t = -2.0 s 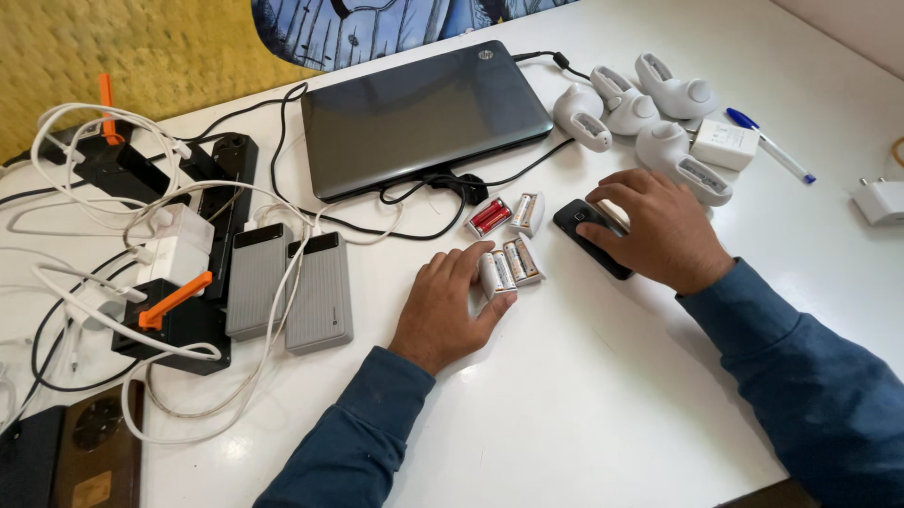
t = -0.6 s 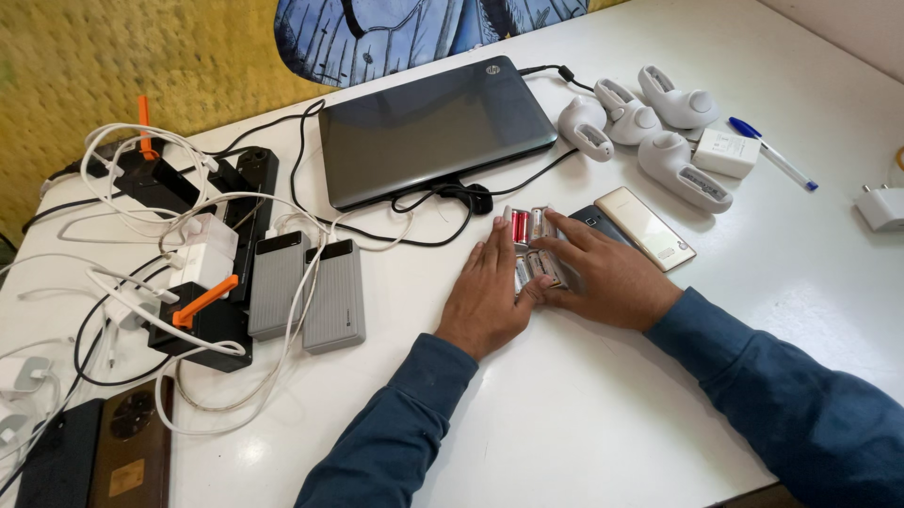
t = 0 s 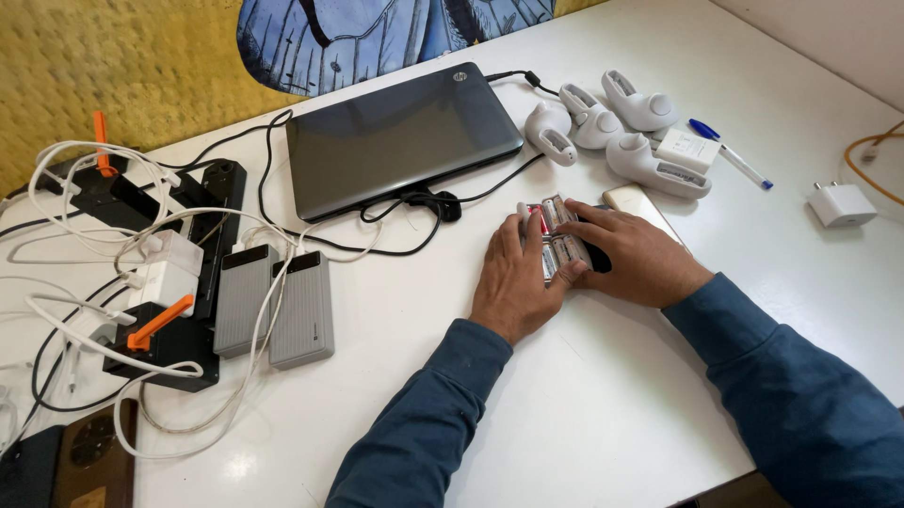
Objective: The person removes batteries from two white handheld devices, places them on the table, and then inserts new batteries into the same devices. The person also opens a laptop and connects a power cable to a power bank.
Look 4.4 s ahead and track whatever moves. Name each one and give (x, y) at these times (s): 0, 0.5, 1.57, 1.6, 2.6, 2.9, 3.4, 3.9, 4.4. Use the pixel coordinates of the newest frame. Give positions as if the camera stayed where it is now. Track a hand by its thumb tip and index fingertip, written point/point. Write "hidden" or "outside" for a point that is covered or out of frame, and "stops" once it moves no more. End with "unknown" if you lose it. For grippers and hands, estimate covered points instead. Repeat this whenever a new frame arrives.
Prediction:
bunch of white battery holders with batteries: (552, 237) (554, 240) (533, 263) stops
black power bank with orange strap: (162, 347) (162, 347) (162, 347) (162, 347) (112, 380) (104, 378) (95, 399) stops
white charging cable: (273, 289) (273, 289) (267, 336) (267, 336) (267, 320) stops
white charging cable: (99, 347) (99, 347) (23, 400) (16, 403) outside stops
left hand: (582, 264)/(529, 211) (556, 281)/(507, 230) (159, 424)/(178, 424) (149, 425)/(168, 425) (124, 393)/(53, 377) (128, 390)/(56, 373) (157, 387)/(43, 380) (339, 285)/(331, 246) (407, 208)/(402, 181)
right hand: (569, 283)/(559, 230) (545, 286)/(537, 226) (225, 331)/(216, 312) (218, 331)/(210, 313) (153, 345)/(151, 282) (140, 343)/(146, 282) (243, 281)/(249, 260) (417, 210)/(418, 200) (431, 208)/(434, 197)

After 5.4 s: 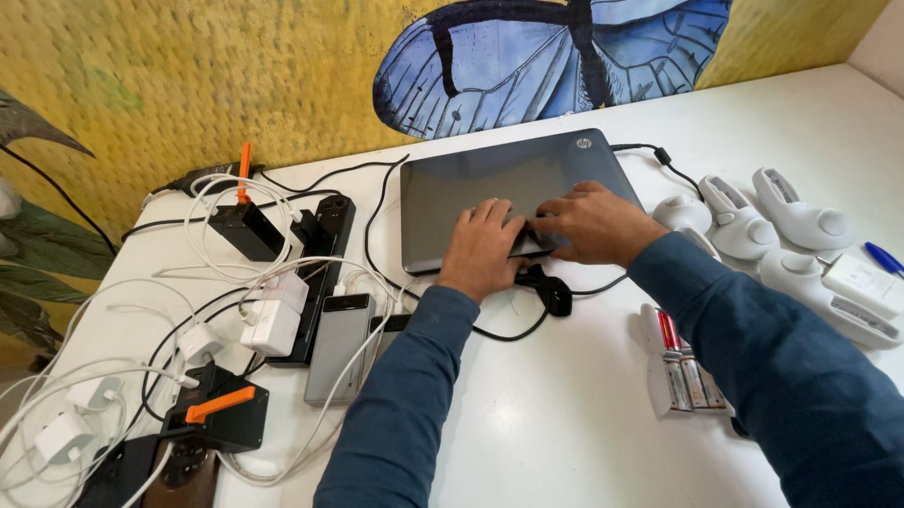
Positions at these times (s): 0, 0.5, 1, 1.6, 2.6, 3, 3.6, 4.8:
gray HP laptop: (516, 195) (508, 193) (516, 198) (517, 200) (493, 153) stops
black laptop power cable: (658, 154) (658, 154) (658, 154) (658, 154) (658, 154) (658, 154) (658, 154) (614, 153)
left hand: (522, 261)/(519, 218) (541, 272)/(529, 258) (544, 279)/(523, 248) (541, 287)/(521, 245) (543, 290)/(521, 247) (543, 293)/(521, 247) (542, 291)/(522, 247) (579, 230)/(554, 203)
right hand: (556, 259)/(531, 223) (560, 240)/(532, 210) (560, 230)/(543, 202) (551, 141)/(545, 129) (533, 74)/(525, 10) (524, 94)/(521, 13) (543, 135)/(548, 94) (625, 159)/(621, 143)

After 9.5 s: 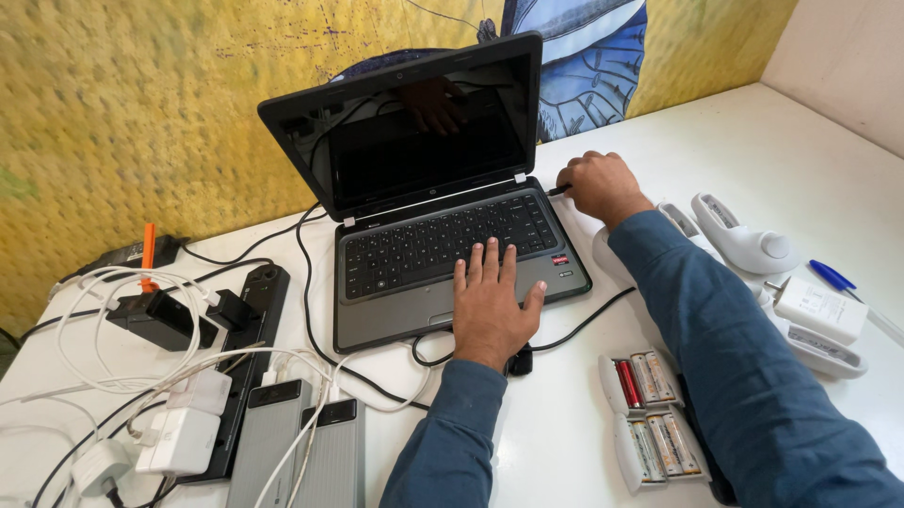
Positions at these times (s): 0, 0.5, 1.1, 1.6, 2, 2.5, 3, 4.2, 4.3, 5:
black laptop power cable: (559, 190) (558, 188) (557, 192) (555, 189) (571, 186) (593, 183) stops
left hand: (540, 285)/(509, 248) (540, 284)/(510, 249) (537, 289)/(514, 249) (539, 291)/(515, 250) (543, 302)/(513, 253) (330, 382)/(319, 353) (292, 413)/(260, 401) stops
right hand: (569, 194)/(564, 188) (563, 195)/(561, 188) (561, 198)/(558, 189) (560, 192)/(554, 186) (528, 188)/(521, 184) (348, 294)/(349, 285) (312, 291)/(273, 270) (295, 283)/(264, 273) stops

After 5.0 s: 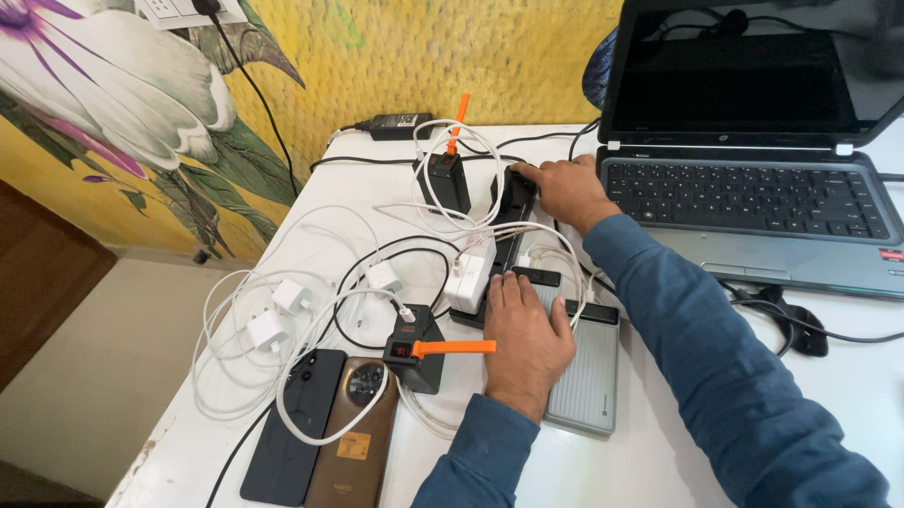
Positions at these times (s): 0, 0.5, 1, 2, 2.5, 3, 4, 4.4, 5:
white charging cable: (318, 325) (318, 325) (318, 325) (318, 325) (318, 325) (309, 319) (308, 329) (305, 336) (293, 351)
left hand: (558, 299)/(517, 277) (557, 299)/(518, 279) (558, 300)/(516, 278) (533, 347)/(524, 324) (407, 368)/(370, 347) (432, 346)/(377, 314) (432, 344)/(390, 318) stops
right hand: (546, 187)/(516, 168) (546, 187)/(516, 167) (531, 180)/(512, 172) (560, 207)/(538, 183) (458, 296)/(443, 283) (412, 318)/(414, 301) (399, 322)/(413, 311) stops

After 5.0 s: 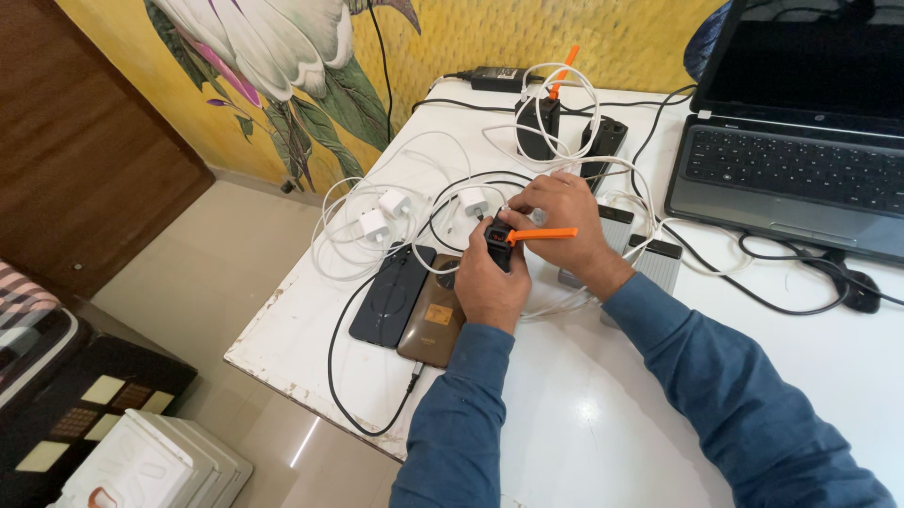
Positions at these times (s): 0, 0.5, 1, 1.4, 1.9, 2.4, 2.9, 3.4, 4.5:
white charging cable: (647, 202) (647, 202) (647, 202) (647, 202) (647, 202) (647, 202) (629, 265) (641, 203) (674, 200)
white charging cable: (445, 196) (443, 195) (447, 191) (464, 196) (498, 272) stops
left hand: (521, 244)/(489, 219) (519, 248)/(490, 218) (527, 245)/(493, 219) (523, 248)/(488, 220) (554, 265)/(527, 230) (606, 277)/(619, 268) (604, 272)/(586, 251) (619, 270)/(572, 233) (613, 258)/(579, 234)
right hand: (502, 214)/(514, 211) (504, 213)/(512, 212) (505, 186)/(520, 182) (520, 205)/(526, 200) (609, 222)/(607, 212) (617, 227)/(627, 211) (613, 222)/(618, 224) (606, 216)/(608, 215) (676, 154)/(647, 185)

